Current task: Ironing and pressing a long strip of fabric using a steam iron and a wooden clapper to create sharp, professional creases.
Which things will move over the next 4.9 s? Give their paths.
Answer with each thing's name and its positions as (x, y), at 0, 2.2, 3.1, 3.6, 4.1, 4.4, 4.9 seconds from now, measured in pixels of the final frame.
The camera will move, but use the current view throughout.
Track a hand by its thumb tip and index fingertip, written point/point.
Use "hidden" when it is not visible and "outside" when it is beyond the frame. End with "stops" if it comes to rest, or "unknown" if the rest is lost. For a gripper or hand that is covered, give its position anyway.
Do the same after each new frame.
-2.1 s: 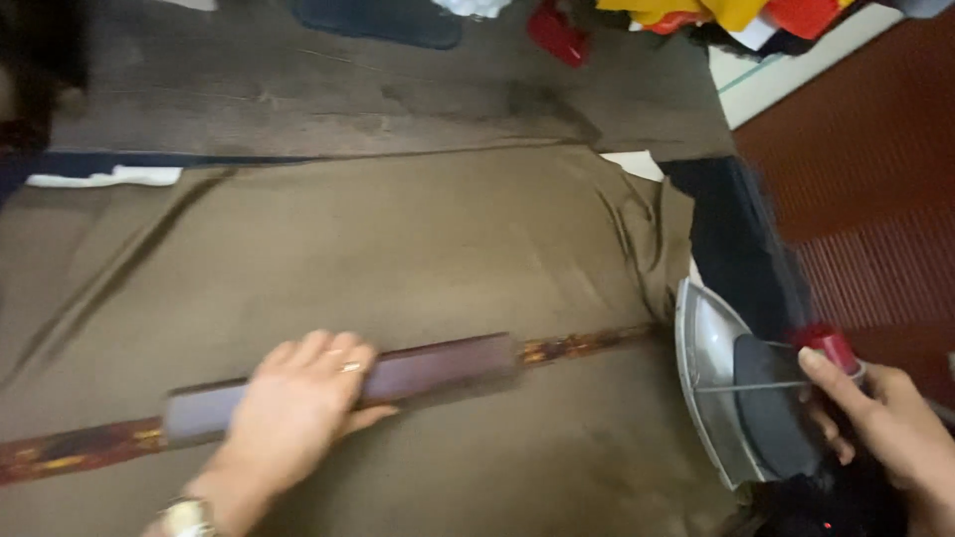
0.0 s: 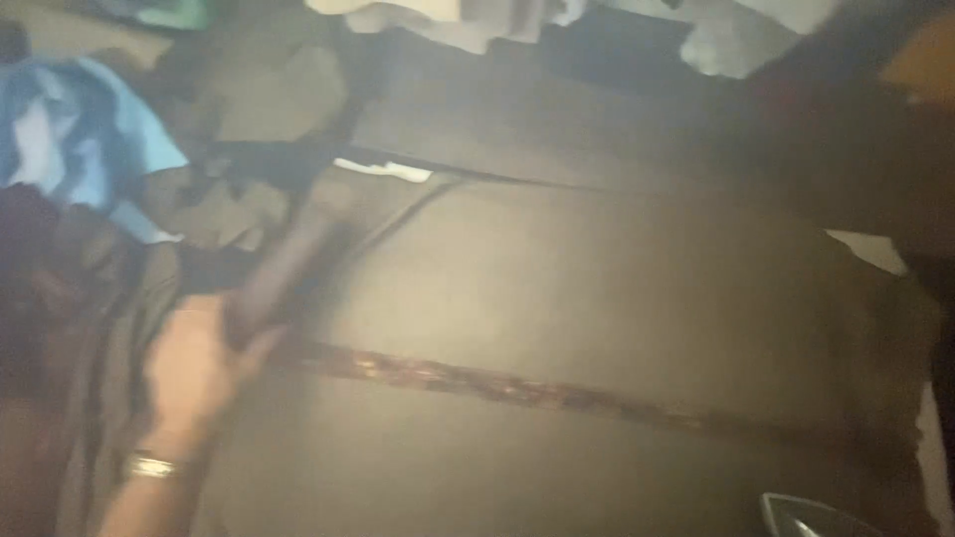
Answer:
dark wooden clapper: (276, 276) outside stops
olive-brown garment with patterned seam: (560, 385) outside outside (513, 414) (486, 369) (483, 364) (476, 382)
left hand: (281, 337)/(235, 310) outside outside/(287, 525) (8, 366)/(42, 320) (332, 255)/(327, 269) (325, 333)/(306, 360) (291, 342)/(299, 349)

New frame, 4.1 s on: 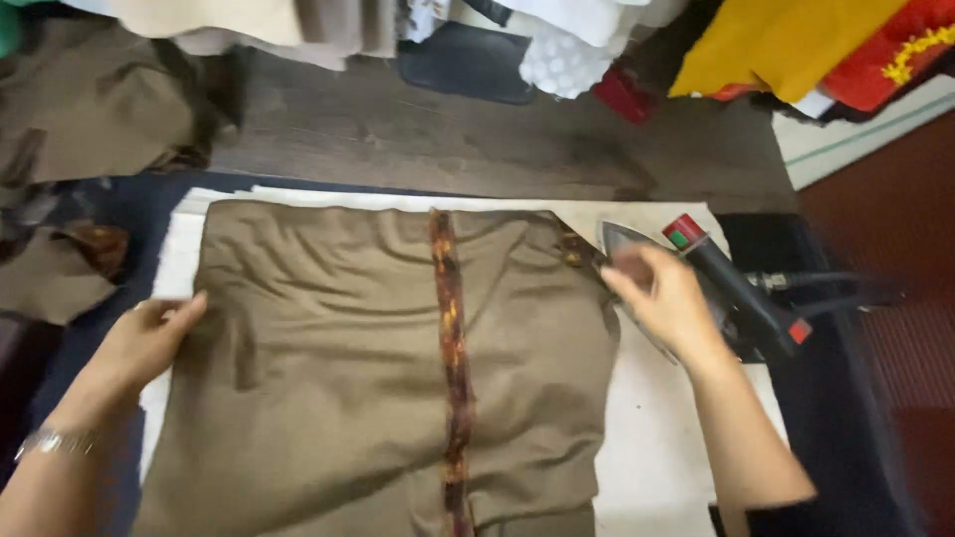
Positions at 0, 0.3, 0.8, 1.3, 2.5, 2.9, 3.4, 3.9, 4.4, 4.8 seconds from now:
olive-brown garment with patterned seam: (388, 380) (386, 377) (379, 395) (391, 399) (379, 434) (379, 434) (385, 413) (397, 410) stops
left hand: (199, 296)/(197, 311) (205, 381)/(186, 415) (162, 399)/(174, 405) (157, 420)/(126, 460) (145, 457)/(144, 453) (314, 359)/(306, 329) (561, 374)/(573, 346) (592, 375)/(601, 342) stops
right hand: (607, 278)/(617, 262) (601, 370)/(620, 376) (619, 344)/(607, 349) (617, 410)/(607, 398) (644, 454)/(644, 450) (638, 340)/(634, 314) (595, 317)/(589, 305) (598, 314)/(595, 311) (602, 316)/(600, 318) (603, 317)/(599, 318)

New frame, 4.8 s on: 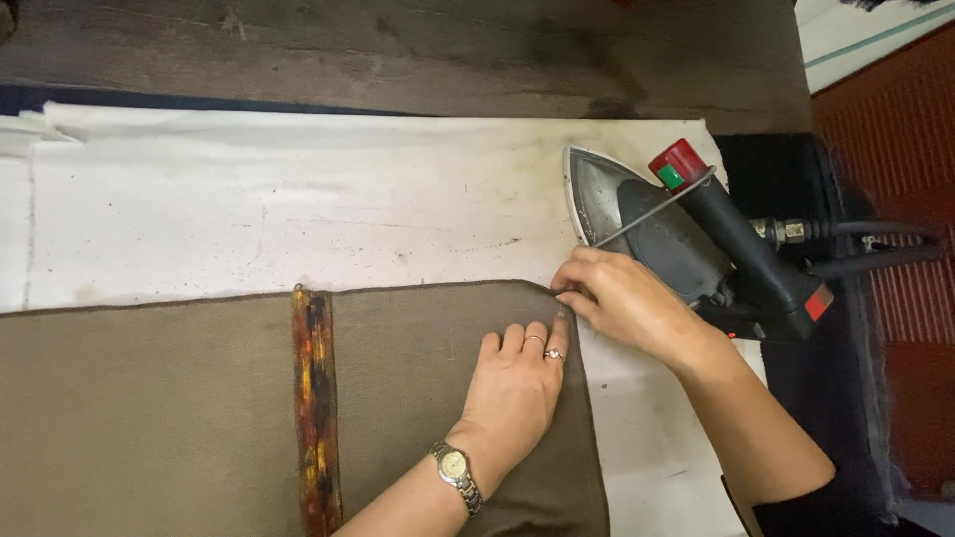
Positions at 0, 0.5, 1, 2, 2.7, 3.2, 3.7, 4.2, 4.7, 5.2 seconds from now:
steam iron with red knob: (689, 246) (689, 246) (689, 246) (689, 246) (689, 246) (689, 246) (689, 246) (689, 246) (693, 242) (682, 309)
olive-brown garment with patterned seam: (295, 418) (293, 422) (292, 426) (287, 429) (285, 429) (287, 431) (287, 440) (287, 443) (277, 449) (277, 449)
left hand: (544, 369)/(559, 321) (549, 368)/(560, 317) (547, 366)/(558, 320) (542, 361)/(552, 329) (441, 327)/(439, 300) (440, 326)/(441, 308) (477, 404)/(467, 353) (512, 402)/(531, 338) (501, 397)/(529, 337) (496, 396)/(530, 334)
right hand: (562, 294)/(557, 293) (571, 299)/(564, 299) (573, 311)/(566, 310) (576, 321)/(566, 313) (577, 319)/(566, 315) (577, 320)/(564, 315) (599, 339)/(567, 330) (604, 340)/(573, 336) (683, 196)/(692, 218) (680, 328)/(681, 297)

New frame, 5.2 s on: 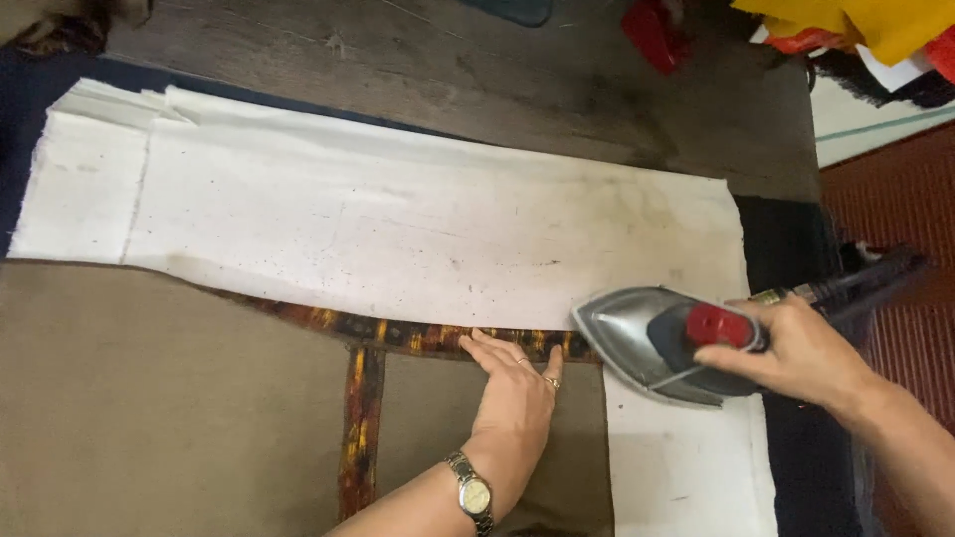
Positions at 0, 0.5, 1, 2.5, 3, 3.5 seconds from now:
steam iron with red knob: (694, 346) (655, 351) (627, 347) (646, 346) stops
olive-brown garment with patterned seam: (321, 425) (321, 425) (315, 440) (312, 444) stops
left hand: (523, 402)/(559, 349) (476, 389)/(491, 335) (343, 354)/(365, 309) (360, 327)/(356, 302) (366, 357)/(366, 330) (351, 334)/(344, 332)
right hand: (700, 358)/(701, 331) (642, 372)/(671, 354) (611, 370)/(649, 352) unknown

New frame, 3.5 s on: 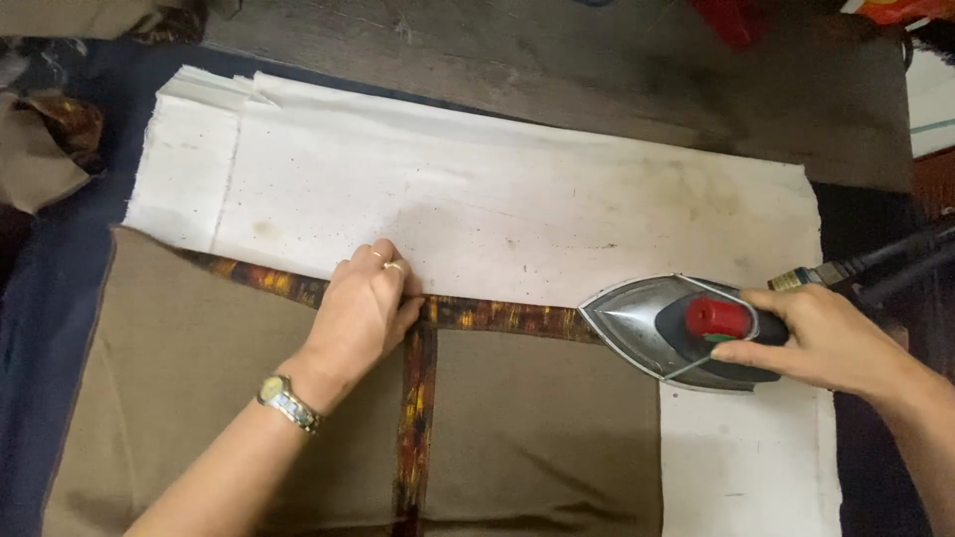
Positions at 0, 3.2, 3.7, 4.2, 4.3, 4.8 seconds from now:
steam iron with red knob: (707, 333) (545, 322) stops
olive-brown garment with patterned seam: (373, 410) (390, 398) (398, 397) (390, 406) stops
left hand: (415, 304)/(409, 302) (251, 279)/(264, 266) (262, 286)/(268, 272) (267, 293)/(256, 309) (274, 288)/(263, 301) (251, 265)/(233, 279)

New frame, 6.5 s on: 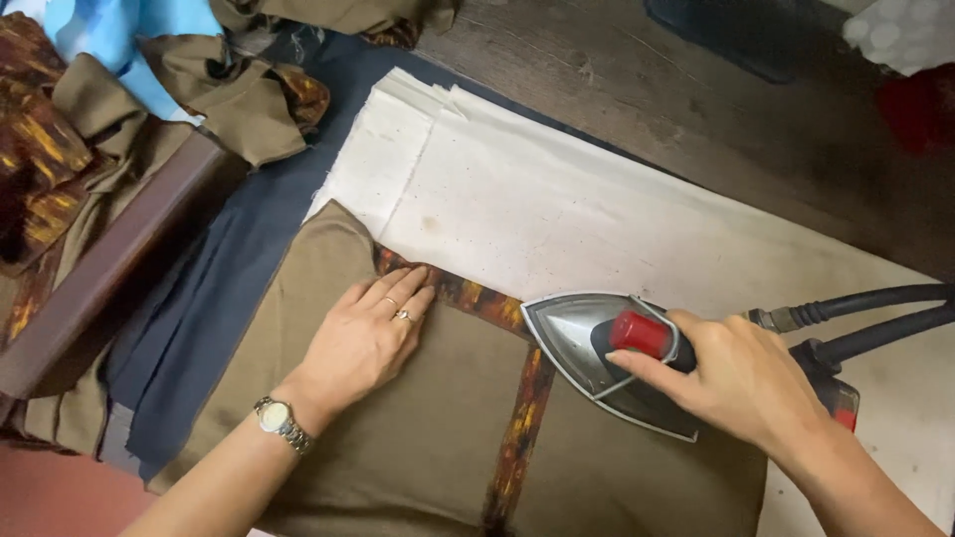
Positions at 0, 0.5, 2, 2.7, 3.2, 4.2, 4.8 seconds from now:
steam iron with red knob: (657, 365) (603, 339) (884, 376) (894, 376) stops
dark wooden clapper: (116, 264) (116, 264) (514, 302) (653, 340) (573, 226) stops
olive-brown garment with patterned seam: (470, 415) (470, 415) (470, 415) (470, 415) (490, 409) (624, 525) (605, 499)
left hand: (420, 321)/(433, 286) (407, 318)/(428, 288) (494, 334)/(498, 272) (647, 360)/(680, 313) (503, 353)/(490, 333) outside (533, 334)/(535, 320)
right hand: (616, 360)/(667, 364) (549, 327)/(602, 330) (906, 320)/(938, 376) (877, 459)/(864, 457) (768, 449)/(773, 457) outside (594, 430)/(607, 402)

